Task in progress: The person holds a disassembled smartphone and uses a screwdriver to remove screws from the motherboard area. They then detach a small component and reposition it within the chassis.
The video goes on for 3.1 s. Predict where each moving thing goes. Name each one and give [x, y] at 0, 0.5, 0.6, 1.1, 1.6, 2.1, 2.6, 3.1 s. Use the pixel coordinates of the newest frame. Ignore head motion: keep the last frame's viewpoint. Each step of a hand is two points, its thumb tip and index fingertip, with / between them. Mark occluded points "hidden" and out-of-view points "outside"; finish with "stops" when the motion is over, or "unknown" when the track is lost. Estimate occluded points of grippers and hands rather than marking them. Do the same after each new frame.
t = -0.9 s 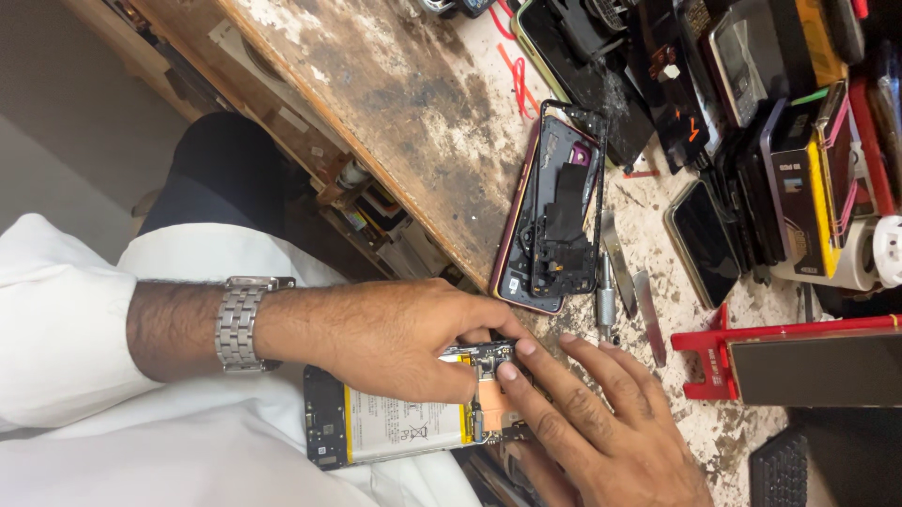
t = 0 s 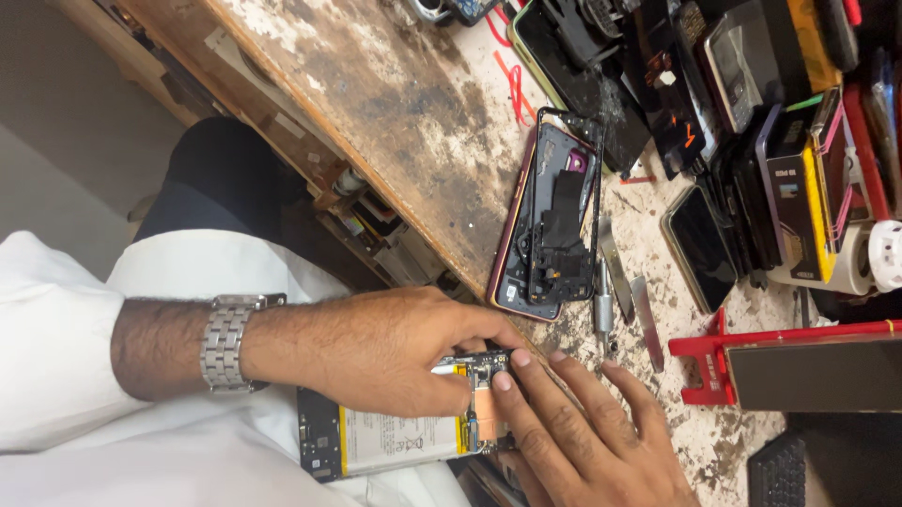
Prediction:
right hand: [508, 451]/[506, 379] [505, 449]/[502, 388] [506, 450]/[502, 388] [499, 458]/[500, 402] [503, 453]/[500, 401] [510, 451]/[538, 409] [506, 457]/[516, 404] [506, 459]/[511, 396]

